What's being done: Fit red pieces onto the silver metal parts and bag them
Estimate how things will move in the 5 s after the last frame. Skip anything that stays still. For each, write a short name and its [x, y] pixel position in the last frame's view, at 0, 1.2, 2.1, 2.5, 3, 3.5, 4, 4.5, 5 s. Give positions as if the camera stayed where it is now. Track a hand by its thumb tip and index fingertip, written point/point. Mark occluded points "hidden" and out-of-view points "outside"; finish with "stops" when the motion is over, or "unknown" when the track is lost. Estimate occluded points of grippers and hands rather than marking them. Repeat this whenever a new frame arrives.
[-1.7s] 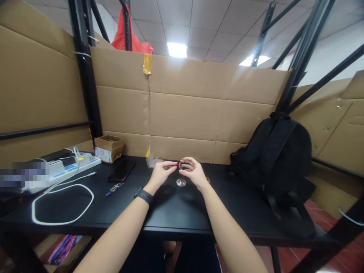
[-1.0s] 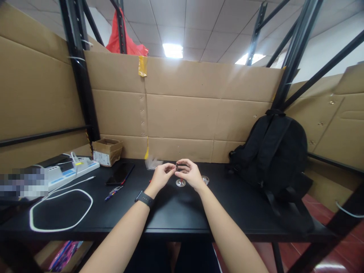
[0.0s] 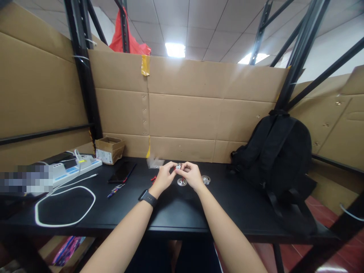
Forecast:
silver metal disc: [179, 166] [178, 167] [180, 171] [184, 172] stops
silver metal disc: hidden hidden hidden hidden [204, 180] [204, 179] [203, 168] [180, 166] [180, 164]
small red piece: hidden [175, 167] [183, 170] stops
small red piece: hidden hidden hidden hidden hidden hidden [167, 167] [177, 167] [177, 163]
left hand: [179, 169]/[180, 168] [177, 169]/[177, 170] [179, 173]/[179, 167] [157, 175]/[163, 172] [160, 173]/[163, 172] [160, 175]/[160, 178] [165, 166]/[167, 167] [177, 167]/[179, 167] [176, 165]/[178, 164]
right hand: [176, 171]/[182, 170] [179, 169]/[177, 170] [186, 167]/[185, 169] [188, 168]/[187, 170] [201, 181]/[201, 173] [204, 183]/[202, 174] [200, 173]/[200, 165] [178, 173]/[180, 163] [179, 173]/[183, 161]

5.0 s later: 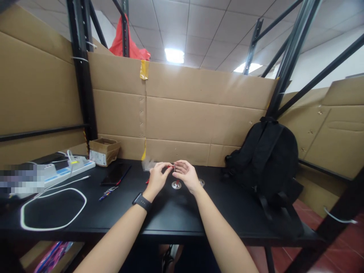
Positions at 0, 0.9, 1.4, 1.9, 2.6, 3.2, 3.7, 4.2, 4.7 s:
silver metal disc: [175, 167] [173, 168] [174, 170] [175, 175] [183, 170] [184, 173] [184, 173] [184, 173] hidden
silver metal disc: hidden hidden hidden hidden hidden [200, 184] [199, 182] [198, 175] [182, 168]
small red piece: [172, 166] [170, 168] [172, 170] [178, 173] [182, 171] [185, 170] [185, 170] [185, 170] hidden
left hand: [171, 167]/[173, 167] [170, 169]/[171, 169] [172, 171]/[173, 171] [173, 173]/[175, 170] [159, 171]/[162, 169] [146, 181]/[152, 178] [147, 184]/[149, 181] [144, 182]/[146, 181] [158, 169]/[160, 169]
right hand: [173, 176]/[178, 164] [171, 176]/[175, 171] [174, 171]/[173, 173] [178, 174]/[177, 176] [187, 167]/[187, 170] [197, 185]/[196, 175] [198, 185]/[197, 176] [195, 177]/[197, 171] [180, 173]/[181, 166]

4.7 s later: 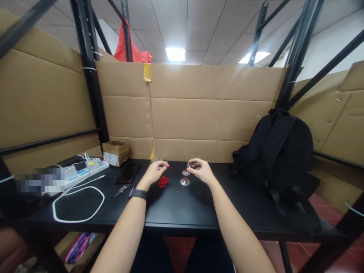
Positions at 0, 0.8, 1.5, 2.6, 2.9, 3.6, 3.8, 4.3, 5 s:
silver metal disc: [189, 165] [181, 168] [181, 168] [181, 166] [181, 166] [181, 167] [181, 166] [183, 167] [183, 171]
small red piece: [168, 167] [178, 168] [178, 168] [178, 167] [179, 167] [179, 166] [180, 166] [181, 167] [181, 170]
left hand: [167, 166]/[169, 167] [180, 169]/[181, 169] [179, 169]/[180, 168] [179, 169]/[181, 168] [180, 169]/[180, 167] [180, 167]/[180, 167] [179, 166]/[179, 166] [181, 169]/[182, 170] [181, 170]/[182, 170]
right hand: [188, 169]/[189, 163] [180, 174]/[181, 165] [179, 173]/[181, 166] [179, 171]/[182, 165] [180, 172]/[182, 165] [181, 167]/[180, 165] [183, 166]/[180, 166] [183, 167]/[183, 169] [183, 171]/[183, 174]

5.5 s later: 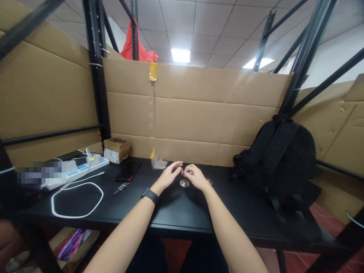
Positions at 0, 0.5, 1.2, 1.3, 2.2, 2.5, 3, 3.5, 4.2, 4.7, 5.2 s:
silver metal disc: [183, 172] [184, 174] [204, 173] [204, 172] hidden hidden hidden hidden hidden hidden hidden
silver metal disc: hidden hidden [207, 183] [207, 183] [208, 183] [208, 183] [203, 174] [181, 168] [180, 168] [181, 170] [192, 178]
small red piece: [183, 171] [186, 173] [206, 170] hidden hidden hidden hidden hidden hidden hidden hidden
small red piece: hidden hidden hidden hidden hidden hidden [170, 172] [178, 169] [179, 168] [184, 170] [193, 174]
left hand: [181, 169]/[183, 164] [183, 178]/[183, 170] [159, 178]/[162, 176] [159, 178]/[163, 177] [164, 179]/[164, 182] [164, 180]/[164, 181] [168, 170]/[168, 173] [179, 170]/[180, 170] [181, 170]/[182, 171] [183, 171]/[184, 172] [165, 175]/[166, 176]
right hand: [185, 173]/[184, 176] [188, 171]/[187, 174] [208, 170]/[206, 172] [206, 170]/[205, 172] [207, 186]/[204, 177] [208, 187]/[205, 177] [203, 181]/[201, 170] [179, 175]/[181, 164] [183, 169]/[182, 168] [184, 171]/[183, 171] [193, 174]/[192, 175]

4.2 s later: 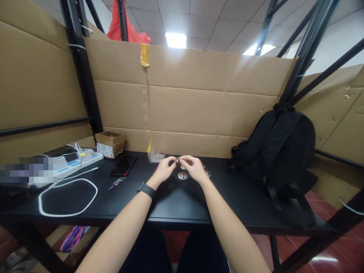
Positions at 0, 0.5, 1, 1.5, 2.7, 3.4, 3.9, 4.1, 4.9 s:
silver metal disc: [178, 162] [179, 163] [190, 171] stops
silver metal disc: [208, 174] [208, 174] [208, 174] [208, 174] [206, 174] [179, 164] stops
small red piece: [177, 162] [182, 163] [191, 167] stops
left hand: [179, 163]/[180, 164] [181, 164]/[182, 165] [162, 169]/[163, 169] [159, 174]/[160, 175] [171, 165]/[171, 163] [177, 164]/[177, 164] stops
right hand: [181, 163]/[179, 161] [182, 164]/[181, 164] [191, 167]/[191, 168] [201, 173]/[201, 167] [205, 178]/[203, 168] [176, 171]/[179, 158] [177, 170]/[180, 160] stops

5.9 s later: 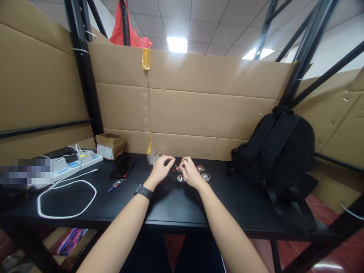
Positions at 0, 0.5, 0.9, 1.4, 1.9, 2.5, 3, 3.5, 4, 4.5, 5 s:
silver metal disc: [205, 177] [205, 177] [205, 177] [205, 177] [205, 177] [205, 176] [185, 163] [178, 163] stops
small red piece: [174, 171] [178, 169] [177, 171] [181, 167] [180, 169] [180, 169] [180, 169] hidden hidden hidden hidden
left hand: [174, 161]/[175, 160] [179, 170]/[180, 169] [178, 171]/[178, 172] [180, 168]/[181, 169] [160, 173]/[160, 173] [159, 175]/[158, 176] [175, 164]/[175, 162] [177, 164]/[177, 165] [174, 167]/[176, 166] stops
right hand: [182, 167]/[180, 168] [182, 169]/[179, 170] [181, 168]/[179, 168] [205, 161]/[203, 158] [203, 178]/[201, 171] [206, 177]/[203, 171] [184, 165]/[185, 158] [177, 169]/[179, 160] stops

